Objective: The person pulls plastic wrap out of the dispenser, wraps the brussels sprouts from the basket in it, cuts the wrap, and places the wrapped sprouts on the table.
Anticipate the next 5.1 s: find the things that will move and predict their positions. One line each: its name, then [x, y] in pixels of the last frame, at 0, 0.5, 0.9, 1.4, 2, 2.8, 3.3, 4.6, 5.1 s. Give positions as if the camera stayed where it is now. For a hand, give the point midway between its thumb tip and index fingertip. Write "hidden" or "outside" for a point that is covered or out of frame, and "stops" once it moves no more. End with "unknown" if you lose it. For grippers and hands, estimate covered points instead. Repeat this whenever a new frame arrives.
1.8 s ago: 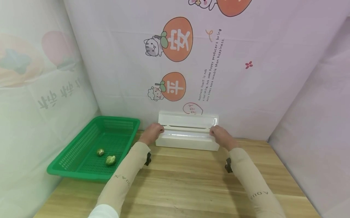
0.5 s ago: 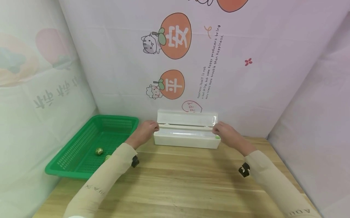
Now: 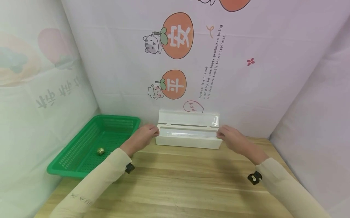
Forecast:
clear plastic wrap sheet: [188, 134] [188, 138] [188, 140] [188, 145] [187, 152] [187, 157] stops
left hand: [161, 136] [158, 142] [156, 145] [154, 153] [156, 165] [162, 174] [163, 174] [163, 169] [148, 146]
right hand: [222, 137] [223, 145] [225, 150] [225, 161] [223, 172] [216, 181] [215, 180] [221, 179] [221, 178]

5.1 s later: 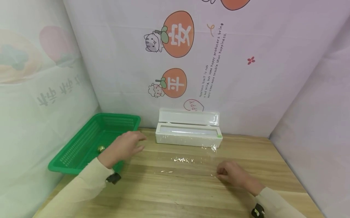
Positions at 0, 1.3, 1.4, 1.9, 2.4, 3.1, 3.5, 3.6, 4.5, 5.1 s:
light green brussels sprout: [111, 157] [111, 157] [111, 157] [112, 157] [111, 152] [118, 139] [137, 134] [141, 135] [179, 151] [185, 158]
left hand: [149, 145] [120, 151] [119, 153] [118, 157] [116, 153] [124, 141] [143, 138] [146, 138] [181, 154] [187, 160]

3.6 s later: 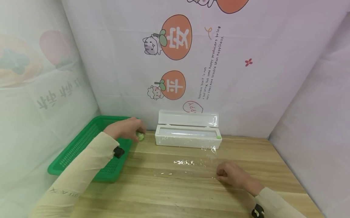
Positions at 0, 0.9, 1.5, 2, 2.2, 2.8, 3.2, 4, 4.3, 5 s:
light green brussels sprout: [140, 137] [178, 152] [184, 159] [185, 162] [185, 161] stops
left hand: [145, 140] [180, 156] [186, 162] [188, 164] [188, 165] [185, 159] [175, 160] [162, 175] [163, 176] [165, 173]

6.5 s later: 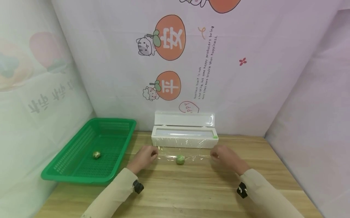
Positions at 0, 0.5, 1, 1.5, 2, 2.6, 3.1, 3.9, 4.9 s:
light green brussels sprout: [180, 160] [180, 160] [180, 160] [180, 160] [180, 160] [180, 158] [181, 155] [181, 152] [180, 149]
clear plastic wrap sheet: [185, 153] [184, 153] [184, 152] [185, 153] [185, 153] [182, 152] [182, 150] [181, 148] [181, 146]
left hand: [161, 156] [161, 156] [161, 156] [162, 153] [180, 161] [182, 161] [182, 159] [183, 155] [185, 151]
right hand: [216, 157] [213, 159] [214, 159] [215, 157] [191, 158] [185, 161] [185, 159] [185, 156] [182, 150]

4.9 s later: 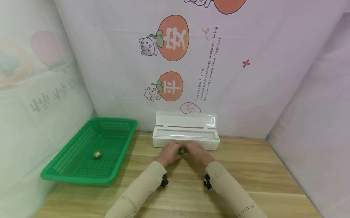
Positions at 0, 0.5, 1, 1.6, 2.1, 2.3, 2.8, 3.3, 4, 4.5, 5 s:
clear plastic wrap sheet: [183, 148] [186, 149] [191, 152] [196, 153] stops
left hand: [186, 152] [184, 152] [182, 152] [191, 143] [204, 140] [208, 140] [215, 139] [222, 139] [222, 138] [220, 137] [209, 140]
right hand: [183, 151] [190, 153] [205, 148] [218, 140] stops

